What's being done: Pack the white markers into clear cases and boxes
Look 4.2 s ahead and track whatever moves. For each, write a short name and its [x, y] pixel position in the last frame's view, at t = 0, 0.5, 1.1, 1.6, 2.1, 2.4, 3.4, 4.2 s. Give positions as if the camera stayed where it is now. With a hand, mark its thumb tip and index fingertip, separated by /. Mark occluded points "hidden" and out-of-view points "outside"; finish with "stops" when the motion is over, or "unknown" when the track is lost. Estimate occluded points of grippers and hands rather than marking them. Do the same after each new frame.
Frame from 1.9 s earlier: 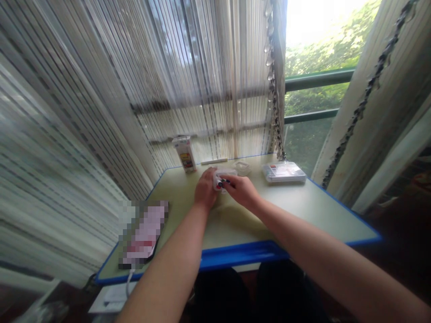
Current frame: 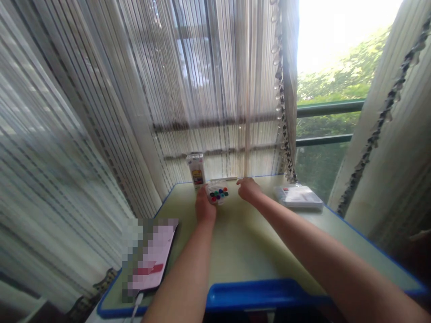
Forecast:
clear plastic marker case: [217, 192] [216, 192] [216, 191] [222, 196] [226, 197] [228, 197] [232, 200] [233, 198]
white marker with yellow end: [224, 179] [218, 181] [221, 162] [247, 196] [246, 195] [245, 200] [245, 202] hidden
left hand: [212, 197]/[211, 186] [211, 196]/[208, 186] [212, 195]/[209, 186] [217, 197]/[215, 186] [219, 199]/[219, 186] [221, 200]/[220, 185] [228, 202]/[228, 188] [226, 202]/[226, 188]
right hand: [243, 188]/[237, 185] [228, 181]/[227, 181] [231, 167]/[228, 169] [257, 200]/[253, 197] [254, 198]/[252, 192] [246, 204]/[241, 196] [245, 201]/[242, 200] [257, 192]/[253, 188]

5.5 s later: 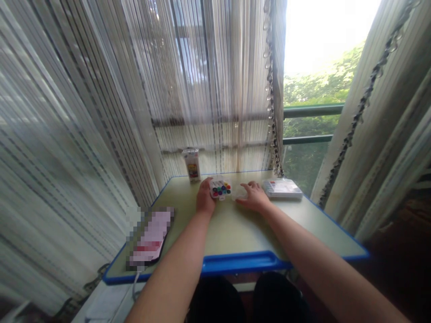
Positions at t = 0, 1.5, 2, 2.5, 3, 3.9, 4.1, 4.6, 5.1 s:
clear plastic marker case: [221, 189] [228, 186] [231, 187] [231, 188] [232, 188] [229, 195] stops
clear case lid with handle: [243, 191] [238, 182] [238, 181] [237, 182] [238, 180] [226, 172] [227, 172] [231, 172] [230, 175]
left hand: [215, 191]/[214, 179] [229, 189]/[222, 179] [230, 189]/[224, 180] [231, 189]/[224, 180] [234, 191]/[224, 181] [230, 190]/[215, 171] [229, 190]/[212, 170] [219, 184]/[209, 169] [220, 165]/[215, 154]
right hand: [237, 200]/[241, 185] [232, 189]/[247, 169] [231, 187]/[246, 169] [231, 188]/[245, 170] [234, 188]/[243, 167] [230, 175]/[229, 163] [234, 174]/[230, 165] [232, 177]/[234, 163] [232, 188]/[238, 162]

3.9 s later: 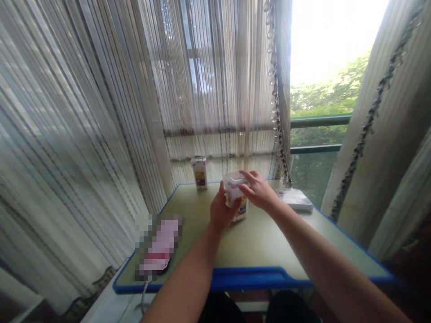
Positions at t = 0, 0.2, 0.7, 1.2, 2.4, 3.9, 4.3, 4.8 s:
left hand: [239, 199]/[224, 180] [237, 200]/[221, 179] [228, 193]/[218, 178] [229, 174]/[224, 164] [234, 179]/[236, 175] [247, 176]/[245, 177] stops
right hand: [239, 184]/[238, 172] [242, 183]/[239, 174] [241, 186]/[242, 173] [241, 197]/[246, 172] [237, 201]/[247, 172] stops

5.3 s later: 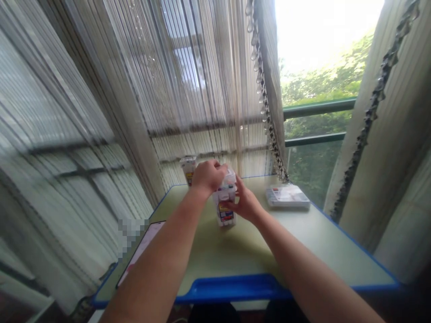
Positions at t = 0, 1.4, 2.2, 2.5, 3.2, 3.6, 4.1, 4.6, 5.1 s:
clear plastic marker case: [226, 207] [227, 208] [226, 209] [225, 210] [225, 212] [224, 212] [226, 213] [230, 220] [230, 224]
clear case lid with handle: [227, 179] [228, 182] [224, 183] [231, 177] [224, 182] [223, 184] [222, 185] [222, 188] [222, 192]
left hand: [226, 165]/[222, 171] [230, 172]/[225, 180] [218, 171]/[224, 176] [221, 183]/[225, 183] [221, 188]/[221, 188] [211, 177]/[213, 175] [209, 184]/[212, 179] [218, 190]/[212, 182] [232, 204]/[207, 188]
right hand: [222, 204]/[233, 172] [223, 206]/[233, 171] [225, 203]/[231, 175] [233, 185]/[238, 171] [226, 195]/[232, 174] [229, 189]/[229, 176] [229, 190]/[226, 177] [231, 191]/[227, 179] [233, 192]/[227, 179]

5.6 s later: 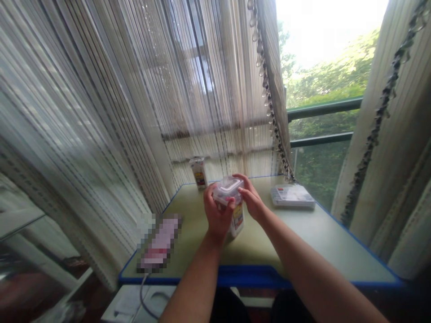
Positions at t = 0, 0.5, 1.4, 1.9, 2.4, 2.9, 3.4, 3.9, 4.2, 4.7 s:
left hand: [232, 199]/[215, 186] [231, 199]/[214, 187] [236, 201]/[214, 186] [227, 197]/[220, 184] [222, 194]/[219, 184] [220, 194]/[219, 183] [231, 179]/[237, 175] stops

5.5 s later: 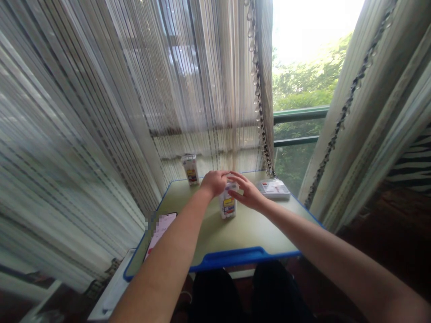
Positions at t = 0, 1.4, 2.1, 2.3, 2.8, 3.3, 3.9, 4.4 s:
clear case lid with handle: [230, 185] [215, 175] [221, 178] [223, 180] [227, 185] [228, 186] stops
left hand: [225, 176]/[230, 172] [205, 188]/[222, 165] [219, 189]/[229, 170] [216, 191]/[230, 173] [225, 196]/[232, 179] [226, 197]/[233, 183] [227, 195]/[234, 183] [234, 193]/[235, 180]
right hand: [230, 192]/[226, 179] [234, 186]/[233, 168] [231, 181]/[223, 176] [234, 183]/[229, 180] [241, 189]/[234, 188] [242, 191]/[236, 190] [239, 192]/[234, 189] [240, 191]/[237, 182]

